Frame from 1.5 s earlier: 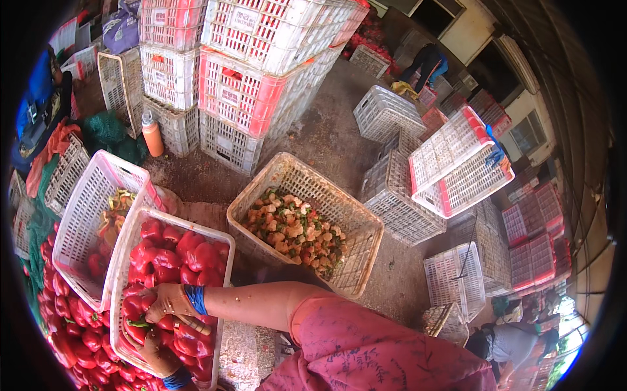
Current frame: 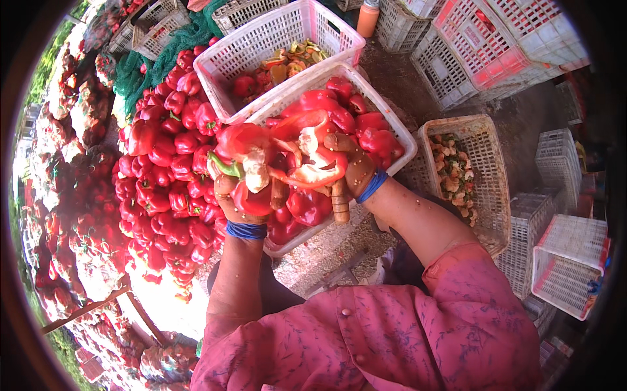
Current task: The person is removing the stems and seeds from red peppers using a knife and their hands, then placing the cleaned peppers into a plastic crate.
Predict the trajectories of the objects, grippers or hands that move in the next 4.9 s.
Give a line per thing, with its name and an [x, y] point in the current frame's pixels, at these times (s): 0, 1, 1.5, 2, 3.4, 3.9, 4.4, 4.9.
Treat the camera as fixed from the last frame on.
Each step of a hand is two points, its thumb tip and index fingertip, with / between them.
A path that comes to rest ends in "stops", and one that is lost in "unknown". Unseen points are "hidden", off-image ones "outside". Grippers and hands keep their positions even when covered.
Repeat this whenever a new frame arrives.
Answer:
curved knife with wooden handle: [338, 186] [394, 138] [395, 156] [333, 164] [316, 144] [310, 137] [315, 134] [317, 140]
red bell pepper: [250, 161] [259, 148] [284, 151] [295, 147] [290, 148] [288, 141] stops
left hand: [224, 177]/[261, 147] [256, 162]/[258, 139] [296, 165]/[280, 136] [307, 175]/[299, 142] [301, 171]/[298, 143] [303, 171]/[297, 138] [306, 156]/[302, 136] [294, 153]/[301, 142]
right hand: [327, 137]/[304, 151] [393, 154]/[400, 138] [361, 136]/[370, 126] [296, 157]/[304, 146] [295, 156]/[297, 132] [293, 142]/[295, 126] [298, 141]/[301, 123] [299, 141]/[311, 134]

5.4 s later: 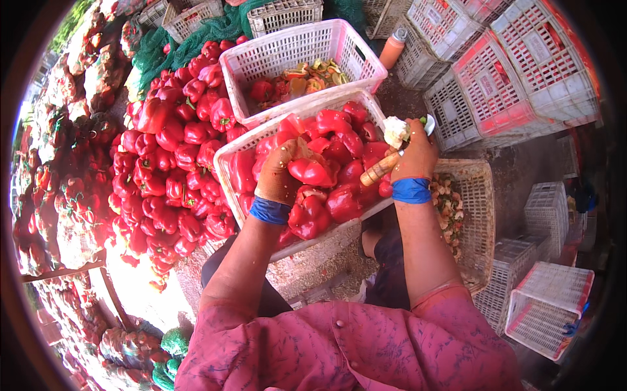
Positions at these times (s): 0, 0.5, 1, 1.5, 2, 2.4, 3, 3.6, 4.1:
curved knife with wooden handle: [400, 154] [431, 164] [441, 169] [418, 169] [397, 169] [389, 154] [285, 164] [321, 172] [327, 186]
red bell pepper: [291, 134] [363, 103] [360, 110] [357, 119] hidden hidden hidden hidden hidden
orange-red bell pepper: hidden hidden hidden hidden hidden [145, 115] [249, 153] [236, 138] [286, 174]
pepper core with stem: [396, 131] [423, 144] [433, 148] [473, 203] hidden hidden hidden hidden hidden
left hand: [295, 146]/[307, 133] [372, 115]/[352, 101] [370, 115]/[343, 109] [357, 120]/[340, 112] [174, 113]/[151, 98] [163, 119]/[145, 110] [264, 175]/[228, 128] [227, 152]/[225, 125] [278, 197]/[272, 149]
right hand: [414, 120]/[406, 123] [444, 134]/[434, 132] [446, 145]/[443, 134] [486, 182]/[494, 184] [410, 124]/[390, 127] [402, 137]/[386, 138] [278, 170]/[283, 181] [299, 180]/[303, 176] [299, 179]/[293, 167]

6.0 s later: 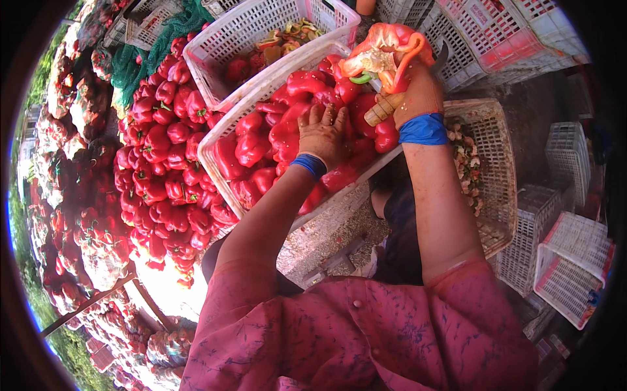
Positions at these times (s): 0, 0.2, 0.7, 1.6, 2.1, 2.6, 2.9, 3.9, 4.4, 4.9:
curved knife with wooden handle: [407, 90] [380, 107] [333, 105] [346, 70] [271, 107] [300, 137] [325, 164] [324, 154] [316, 160] [292, 134]
orange-red bell pepper: [386, 57] [371, 60] [296, 114] [315, 78] [290, 96] [273, 111] stops
red bell pepper: [157, 142] [157, 142] [157, 142] [157, 142] [157, 142] [157, 142] [157, 142] [163, 135] [163, 134] [171, 132]
pepper core with stem: hidden hidden hidden [194, 132] [196, 141] [410, 106] hidden hidden hidden hidden
left hand: [351, 143]/[343, 105] [354, 135]/[343, 103] [268, 114]/[303, 112] [208, 130]/[206, 123] [166, 138]/[185, 119] [402, 81]/[405, 77] [508, 141]/[498, 124] [175, 146]/[148, 142] [174, 141]/[150, 136] [166, 143]/[153, 132]
right hand: [407, 51]/[392, 55] [391, 56]/[376, 67] [303, 102]/[302, 82] [327, 68]/[336, 67] [268, 117]/[276, 96] [315, 142]/[315, 153] [304, 134]/[305, 143] [308, 115]/[304, 126] [295, 129]/[297, 136] [269, 122]/[271, 111]

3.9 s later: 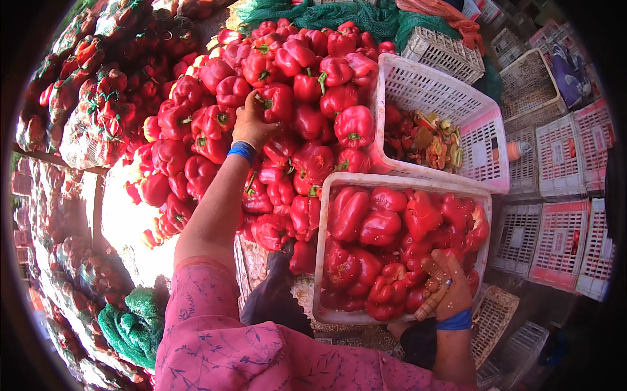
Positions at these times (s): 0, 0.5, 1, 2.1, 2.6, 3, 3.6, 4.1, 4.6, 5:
curved knife with wooden handle: [439, 293] [430, 293] [458, 282] [451, 299] [449, 301] [446, 310] [456, 313] [450, 299] [454, 303] [483, 317]
red bell pepper: [275, 102] [277, 102] [348, 153] [448, 284] [450, 273] [444, 286] [447, 289] [431, 295] [443, 284] [407, 248]
red pepper half: hidden hidden hidden hidden hidden hidden hidden hidden [450, 280] [520, 298]
left hand: [280, 128]/[254, 91] [288, 125]/[265, 89] [348, 166]/[326, 121] [431, 301]/[462, 250] [435, 281]/[439, 235] [429, 298]/[444, 253] [438, 290]/[434, 247] [422, 301]/[429, 260] [435, 287]/[443, 256] [385, 205]/[430, 207]
right hand: [454, 256]/[437, 255] [438, 258]/[424, 257] [461, 264]/[454, 243] [470, 277]/[443, 261] [458, 282]/[446, 266] [452, 293]/[439, 276] [459, 297]/[442, 292] [445, 289]/[432, 273] [477, 274]/[453, 273] [529, 277]/[520, 268]

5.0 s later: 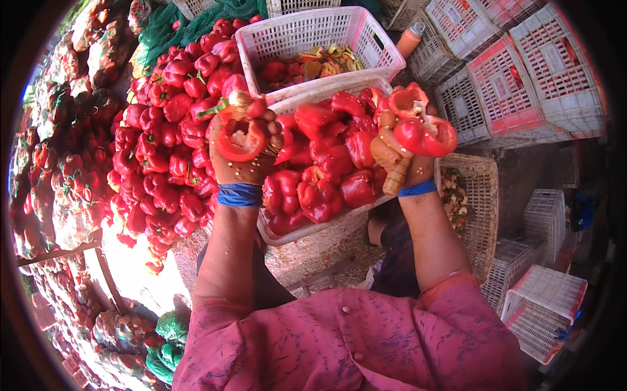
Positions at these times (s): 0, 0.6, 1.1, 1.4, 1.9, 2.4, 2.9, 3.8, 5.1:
curved knife with wooden handle: [400, 166] [311, 131] [330, 132] [336, 151] [353, 158] [353, 161] [497, 184] [391, 160] [381, 166]
red bell pepper: [241, 131] [200, 133] [253, 131] [297, 121] [320, 136] [312, 133] [291, 138] [288, 147] [288, 147]
pepper core with stem: hidden hidden hidden hidden hidden [343, 136] [480, 181] hidden hidden
red pepper half: [421, 125] [280, 218] [280, 218] [280, 218] [280, 218] [280, 218] [280, 218] hidden hidden
left hand: [213, 116]/[247, 100] [168, 130]/[193, 116] [213, 116]/[249, 108] [315, 136]/[284, 102] [331, 150]/[318, 118] [324, 143]/[312, 121] [306, 159]/[287, 126] [287, 178]/[264, 159] [294, 217]/[279, 191]
right hand: [429, 106]/[395, 99] [306, 133]/[306, 126] [293, 140]/[304, 105] [300, 133]/[308, 122] [339, 130]/[338, 144] [350, 134]/[341, 133] [488, 174]/[497, 173] [393, 128]/[385, 127] [379, 134]/[368, 136]

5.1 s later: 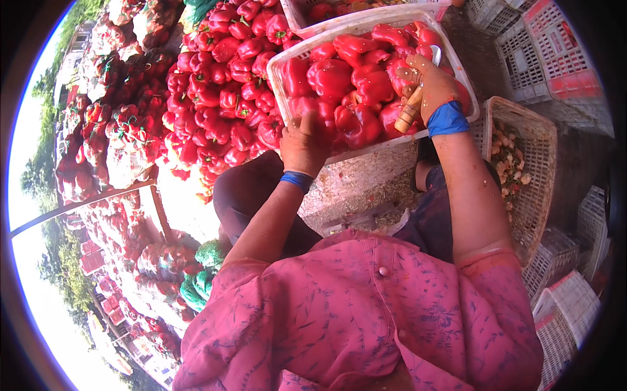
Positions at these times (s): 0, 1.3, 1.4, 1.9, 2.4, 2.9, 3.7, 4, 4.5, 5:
curved knife with wooden handle: [419, 93] [434, 83] [431, 84] [420, 91] [326, 85] [349, 66] [353, 71] [384, 66] [372, 76] [379, 81]
red bell pepper: hidden hidden hidden [186, 130] [203, 102] [300, 48] [308, 44] [305, 46] [337, 55] [339, 75]
left hand: [332, 143]/[316, 115] [208, 126]/[188, 137] [195, 139]/[182, 153] [203, 132]/[185, 129] [209, 110]/[190, 96] [283, 54]/[282, 34] [310, 52]/[281, 35] [301, 54]/[291, 38] [340, 58]/[329, 44] [324, 71]/[334, 48]
right hand: [413, 57]/[405, 61] [427, 58]/[419, 55] [426, 57]/[418, 54] [412, 70]/[408, 69] [313, 68]/[314, 87] [336, 66]/[349, 73] [332, 70]/[348, 81] [362, 45]/[359, 61] [350, 50]/[345, 59] [366, 59]/[347, 69]

